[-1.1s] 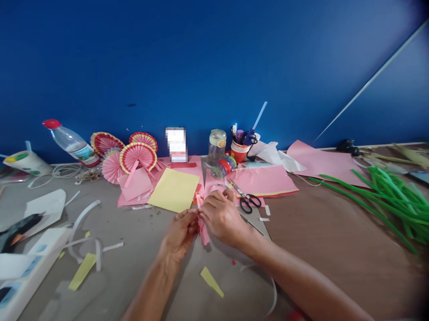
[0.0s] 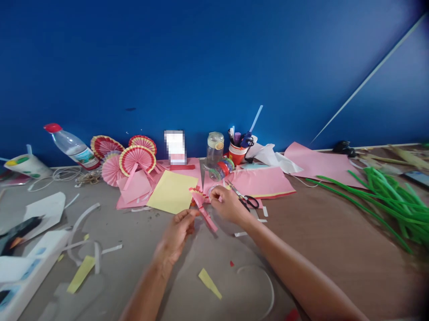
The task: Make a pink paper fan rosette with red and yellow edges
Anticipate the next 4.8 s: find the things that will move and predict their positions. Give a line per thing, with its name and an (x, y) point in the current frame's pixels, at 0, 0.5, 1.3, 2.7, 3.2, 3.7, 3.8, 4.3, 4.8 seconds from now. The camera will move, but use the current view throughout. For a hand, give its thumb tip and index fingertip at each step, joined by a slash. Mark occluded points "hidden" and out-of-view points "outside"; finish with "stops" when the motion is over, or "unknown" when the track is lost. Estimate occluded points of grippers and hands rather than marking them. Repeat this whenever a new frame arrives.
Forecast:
pink pleated paper fan: (203, 209) (205, 211) (206, 205) (207, 207) (200, 199) (197, 210) (199, 211) (210, 226) (215, 223)
left hand: (201, 213)/(200, 217) (203, 215)/(205, 221) (207, 217)/(212, 217) (210, 217)/(212, 219) (204, 211)/(201, 219) (191, 205)/(189, 212) (195, 206)/(194, 214) (211, 220)/(208, 229) (214, 219)/(211, 228)
right hand: (213, 200)/(215, 202) (211, 201)/(212, 198) (219, 197)/(214, 196) (218, 193)/(215, 198) (208, 224)/(209, 226) (231, 187)/(228, 192) (238, 185)/(237, 190) (244, 205)/(246, 202) (252, 210)/(248, 204)

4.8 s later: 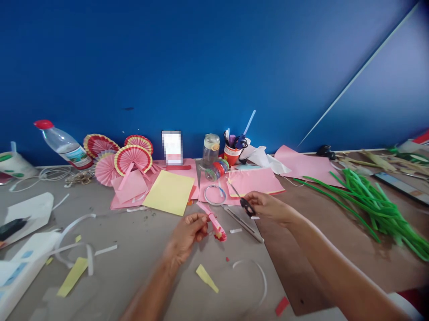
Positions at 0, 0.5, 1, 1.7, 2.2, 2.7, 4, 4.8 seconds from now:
pink pleated paper fan: (212, 219) (208, 218) (202, 207) stops
black-handled scissors: (242, 201) (228, 226) (234, 253) (232, 242) (233, 235) (234, 230) (234, 223) (232, 220)
left hand: (211, 216)/(208, 225) (206, 210)/(204, 217) (205, 209)/(203, 214) (206, 211)/(203, 213) (203, 212)/(204, 210) (205, 212)/(205, 214) (207, 214)/(209, 220) (203, 215)/(207, 219)
right hand: (246, 208)/(242, 203) (243, 226)/(238, 228) (252, 274)/(230, 247) (235, 259)/(223, 249) (235, 248)/(225, 238) (236, 241)/(225, 236) (238, 232)/(227, 230) (236, 230)/(224, 225)

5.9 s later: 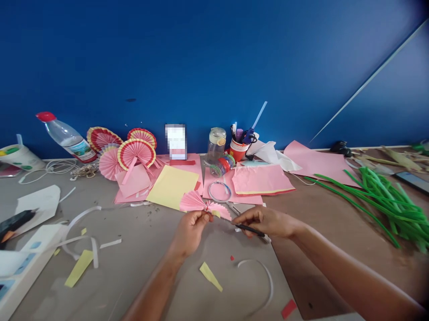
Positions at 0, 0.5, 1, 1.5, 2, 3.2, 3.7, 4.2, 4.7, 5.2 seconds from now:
pink pleated paper fan: (205, 206) (204, 206) (206, 208) (208, 205) (217, 198) (213, 191) (211, 188) (200, 191) (195, 198) (203, 200)
black-handled scissors: (240, 226) (237, 226) (239, 225) (239, 219) (240, 211) (246, 180) (255, 184) stops
left hand: (209, 214)/(211, 221) (208, 213)/(205, 226) (211, 216)/(212, 225) (211, 214)/(215, 222) (218, 222)/(224, 229) (202, 212)/(206, 212) (203, 210)/(204, 216) (200, 202)/(199, 203) (191, 197)/(192, 199) (203, 204)/(204, 206)
right hand: (243, 232)/(229, 227) (252, 235)/(229, 227) (250, 229)/(232, 231) (240, 226)/(230, 221) (247, 215)/(238, 214) (254, 186)/(250, 188) (216, 196)/(221, 194) (209, 202)/(208, 204) (206, 218)/(211, 176) (213, 205)/(203, 194)

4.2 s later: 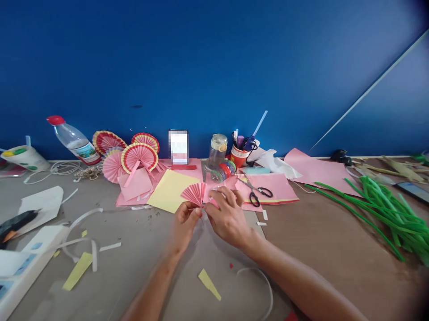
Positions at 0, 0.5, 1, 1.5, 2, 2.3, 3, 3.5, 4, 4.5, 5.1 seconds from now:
pink pleated paper fan: (201, 196) (196, 202) (205, 205) (209, 208) (207, 206) (203, 205) (211, 191) (192, 215) (201, 221) (209, 228) (212, 232)
thin white tape roll: (220, 195) (220, 195) (220, 195) (220, 195) hidden hidden hidden (218, 196) (221, 192) (229, 183) (243, 170)
left hand: (201, 207)/(200, 208) (192, 202)/(193, 204) (204, 209)/(204, 211) (206, 213)/(208, 219) (205, 212)/(206, 216) (203, 208)/(202, 213) (195, 208)/(193, 204) (188, 202)/(192, 203) (199, 207)/(198, 203) (202, 213)/(200, 202) (206, 215)/(205, 206)
right hand: (210, 207)/(209, 210) (206, 223)/(212, 182) (213, 211)/(203, 199) (214, 214)/(212, 203) (215, 212)/(210, 196) (220, 195)/(215, 188) (220, 197)/(217, 194) (218, 204)/(215, 203) (228, 198)/(225, 201) (252, 193)/(254, 202) (252, 182)/(247, 184)

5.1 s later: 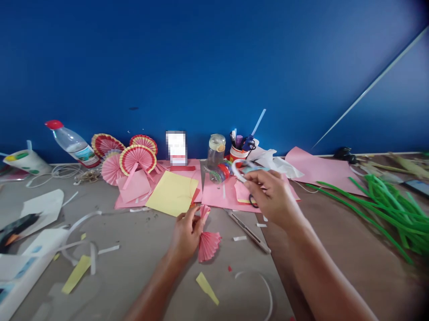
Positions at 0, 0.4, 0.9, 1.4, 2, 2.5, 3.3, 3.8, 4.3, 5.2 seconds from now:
thin white tape roll: (240, 171) (215, 188) (205, 196) (210, 193) (209, 200) (210, 199) (213, 196) (241, 176) (217, 199) (216, 201)
left hand: (204, 217)/(203, 207) (207, 221)/(207, 225) (196, 216)/(191, 195) (206, 225)/(202, 202) (197, 212)/(197, 213) (196, 213)/(197, 215) (197, 219)/(201, 221) unknown
right hand: (249, 184)/(245, 185) (225, 198)/(225, 203) (210, 208)/(208, 213) (209, 206)/(207, 210) (206, 210)/(210, 214) (221, 211)/(215, 214) (223, 207)/(222, 210) (244, 183)/(241, 185) (229, 189)/(222, 184) (212, 207)/(210, 214)

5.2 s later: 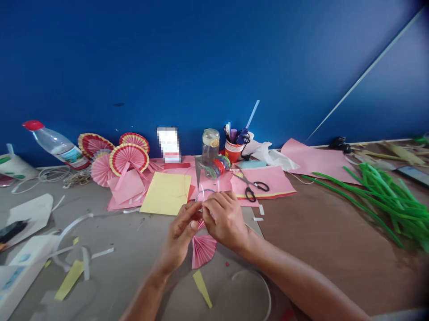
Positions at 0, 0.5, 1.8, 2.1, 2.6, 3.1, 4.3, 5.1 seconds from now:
pink pleated paper fan: (202, 244) (202, 244) (202, 244) (202, 244) (200, 242) (192, 233) (198, 244) (192, 238)
short white tape strip: (201, 208) (203, 208) (201, 205) (213, 214) (223, 188) (210, 223) (204, 209) (195, 205)
left hand: (197, 221)/(204, 203) (200, 220)/(207, 206) (182, 207)/(188, 200) (183, 209)/(182, 202) (197, 222)/(195, 208) (200, 213)/(197, 213) (203, 217)/(195, 214) (195, 211)/(187, 210)
right hand: (205, 205)/(204, 212) (209, 207)/(208, 213) (210, 201)/(208, 206) (218, 203)/(222, 205) (230, 184)/(233, 186) (213, 214)/(221, 216) (208, 215)/(204, 210) (213, 191)/(212, 192)

